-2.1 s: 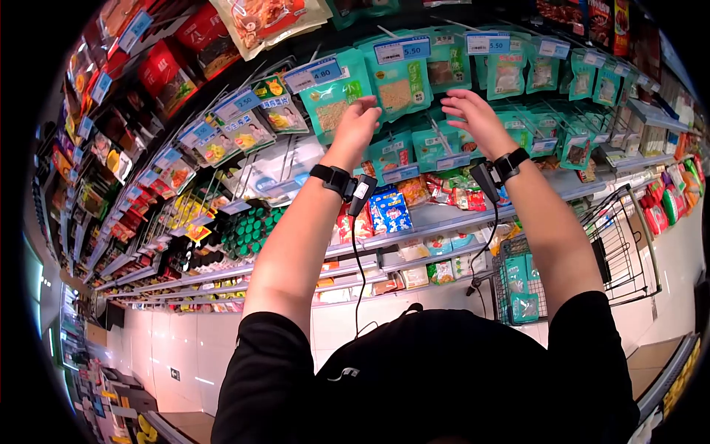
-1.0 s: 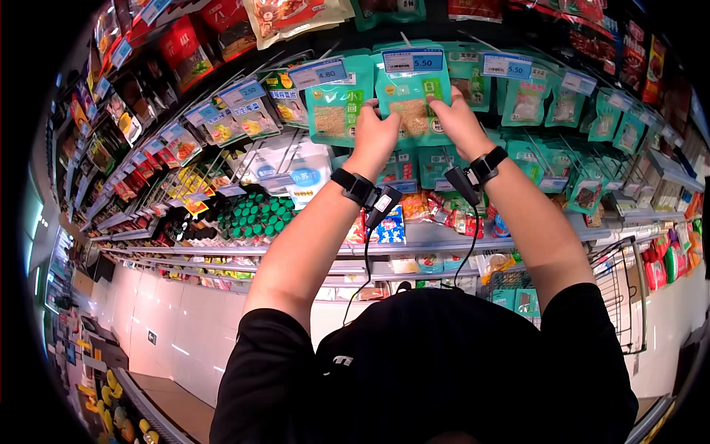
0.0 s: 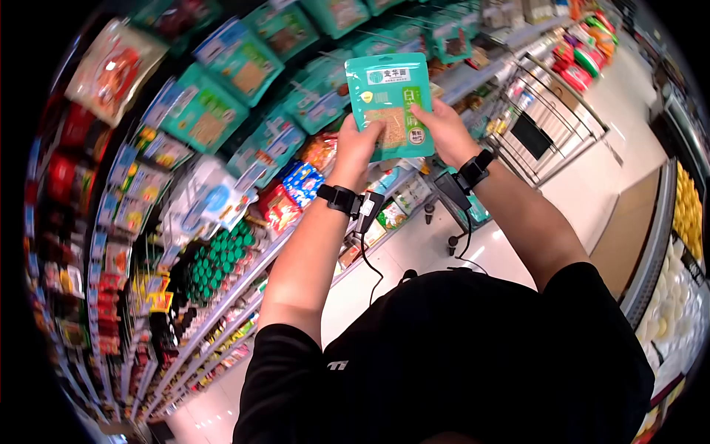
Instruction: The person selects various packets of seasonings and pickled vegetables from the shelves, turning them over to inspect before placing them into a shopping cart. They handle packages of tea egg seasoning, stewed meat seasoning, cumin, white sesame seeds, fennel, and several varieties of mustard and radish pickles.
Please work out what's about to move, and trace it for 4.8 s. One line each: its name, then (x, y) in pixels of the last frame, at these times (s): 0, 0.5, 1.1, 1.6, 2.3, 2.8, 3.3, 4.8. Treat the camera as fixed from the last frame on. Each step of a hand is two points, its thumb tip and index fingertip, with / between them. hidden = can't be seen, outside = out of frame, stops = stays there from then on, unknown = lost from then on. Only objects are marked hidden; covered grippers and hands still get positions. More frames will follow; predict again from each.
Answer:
teal white sesame packet: (389, 108) (506, 124) (487, 164) (482, 154) (476, 162) stops
teal white sesame packet: (244, 67) (244, 67) (244, 67) (244, 67) (244, 67) (244, 67) (239, 65) (274, 80)
left hand: (383, 116)/(376, 110) (497, 121)/(488, 116) (481, 156)/(473, 150) (478, 152)/(479, 150) (423, 156)/(424, 152) (263, 156)/(264, 139) (252, 90)/(240, 88) (252, 121)/(243, 128)
right hand: (415, 102)/(406, 98) (522, 128)/(516, 132) (492, 171)/(489, 177) (483, 161)/(482, 166) (445, 136)/(439, 141) (325, 81)/(320, 90) (283, 41)/(282, 38) (281, 82)/(294, 77)

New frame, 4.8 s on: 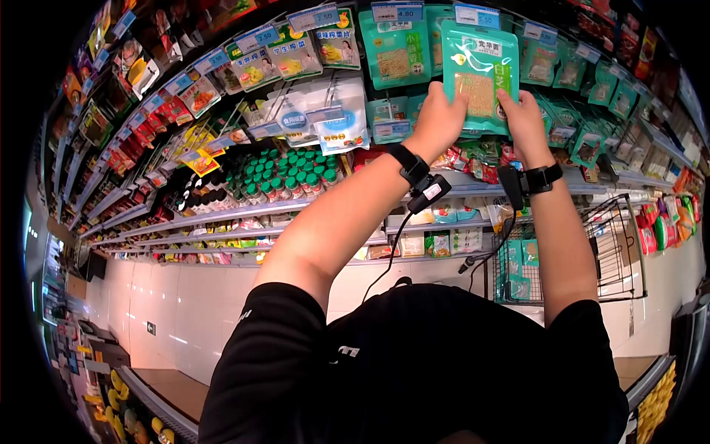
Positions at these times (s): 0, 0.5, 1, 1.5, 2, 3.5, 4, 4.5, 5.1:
teal white sesame packet: (479, 78) (536, 150) (555, 249) (565, 248) (540, 250) hidden hidden hidden hidden
teal fennel seed packet: (396, 49) (396, 49) (396, 49) (396, 49) (396, 49) (396, 49) (396, 49) (398, 43) (401, 67)
left hand: (464, 94)/(446, 91) (514, 152)/(507, 137) (553, 231)/(553, 221) (565, 236)/(560, 229) (535, 243)/(536, 236) (424, 152)/(425, 144) (384, 72)/(362, 63) (396, 64)/(368, 56) (395, 93)/(375, 75)
right hand: (499, 88)/(503, 91) (572, 173)/(561, 171) (561, 263)/(557, 262) (571, 254)/(567, 255) (544, 256)/(541, 257) (487, 141)/(480, 142) (441, 61)/(444, 57) (417, 49)/(430, 41) (421, 70)/(440, 67)

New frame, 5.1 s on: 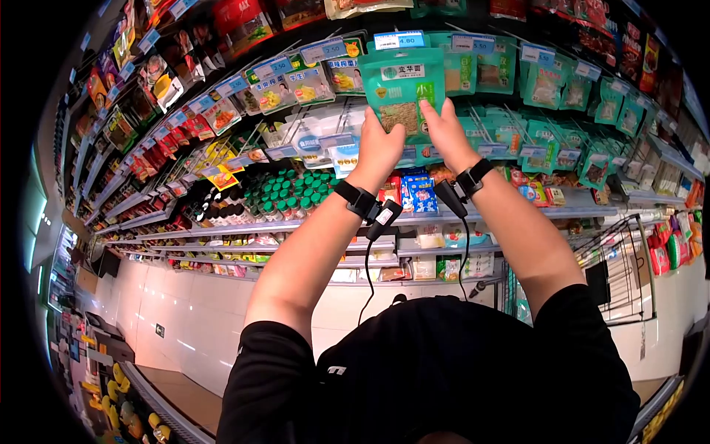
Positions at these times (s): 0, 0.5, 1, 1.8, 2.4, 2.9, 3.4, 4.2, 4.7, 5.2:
teal fennel seed packet: (404, 97) (516, 173) (642, 263) (639, 262) (589, 274) (561, 296) (551, 308) stops
teal fennel seed packet: hidden (406, 75) (406, 75) (406, 75) (406, 75) (406, 75) (406, 75) (406, 75) (404, 72) (426, 100)
left hand: (397, 122)/(379, 105) (500, 183)/(493, 170) (633, 259)/(633, 235) (647, 263)/(640, 266) (587, 267)/(584, 258) (558, 287)/(557, 281) (574, 271)/(571, 273) (396, 100)/(389, 90) (396, 90)/(378, 82) (417, 126)/(405, 113)
right hand: (422, 100)/(442, 95) (534, 192)/(532, 180) (648, 277)/(644, 267) (636, 275)/(637, 263) (595, 282)/(592, 284) (558, 301)/(558, 305) (585, 267)/(583, 270) (483, 104)/(479, 89) (418, 80)/(435, 72) (457, 115)/(458, 109)

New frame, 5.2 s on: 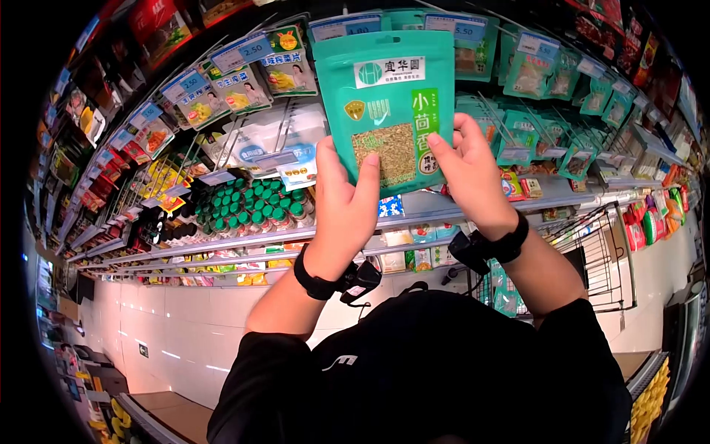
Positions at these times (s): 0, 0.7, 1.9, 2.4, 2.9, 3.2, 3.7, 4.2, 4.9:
teal fennel seed packet: (387, 113) (548, 209) (569, 274) (534, 291) stops
left hand: (375, 155)/(357, 135) (533, 217)/(529, 200) (576, 276)/(577, 263) (543, 280)/(542, 273) (559, 260)/(555, 265) (540, 236)/(537, 239) (408, 207)/(412, 210) (411, 205)/(417, 207) (580, 258)/(579, 260)
right hand: (431, 133)/(432, 121) (561, 237)/(565, 231) (580, 274)/(576, 272) (587, 297)/(586, 299) (589, 283)/(586, 282) (569, 256)/(566, 255) (505, 232)/(501, 229) (548, 234)/(544, 230) (635, 317)/(635, 312)

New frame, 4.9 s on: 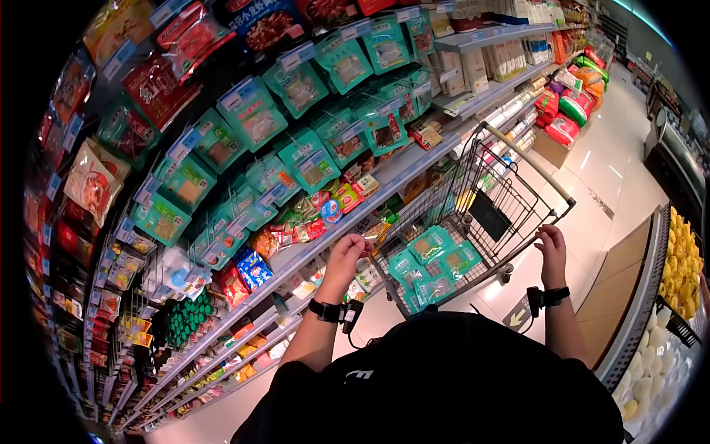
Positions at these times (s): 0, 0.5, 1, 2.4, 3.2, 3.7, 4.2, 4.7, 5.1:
metal shopping cart: (466, 228) (466, 228) (467, 227) (515, 213) (544, 195) (548, 189) (554, 186) (548, 177) (548, 177)
left hand: (361, 240)/(366, 241) (371, 244)/(378, 245) (412, 251)/(419, 251) (503, 230)/(505, 230) (498, 216)/(500, 219) (489, 236)/(489, 238) (480, 235)/(481, 235) (450, 113)/(441, 110) (429, 52)/(417, 54)
right hand: (544, 231)/(543, 225) (565, 227)/(566, 223) (562, 201)/(568, 193) (593, 203)/(590, 202) (565, 239)/(559, 222) (551, 234)/(545, 219) (548, 224)/(543, 215) (538, 97)/(527, 92) (497, 41)/(479, 42)

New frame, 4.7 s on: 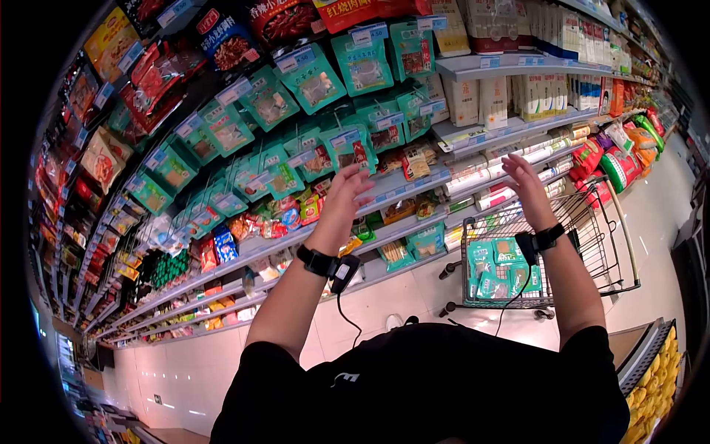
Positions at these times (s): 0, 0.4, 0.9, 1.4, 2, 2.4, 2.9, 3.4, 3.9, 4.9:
teal goji berry packet: (412, 50) (412, 50) (414, 48) (419, 54) (444, 104) (445, 131) (498, 157) (502, 245) (513, 259) (513, 259)
left hand: (356, 175)/(360, 165) (369, 88)/(370, 85) (402, 52)/(395, 50) (408, 56)/(407, 57) (410, 105)/(410, 100) (419, 122)/(430, 126) (484, 161)/(496, 152) (497, 238)/(497, 220) (458, 234)/(454, 234) (396, 52)/(386, 56)
right hand: (520, 166)/(510, 153) (475, 75)/(460, 74) (440, 35)/(439, 42) (427, 43)/(431, 49) (444, 92)/(452, 95) (409, 173)/(408, 158) (487, 166)/(492, 153) (520, 234)/(518, 234) (531, 262)/(534, 269) (430, 50)/(434, 47)

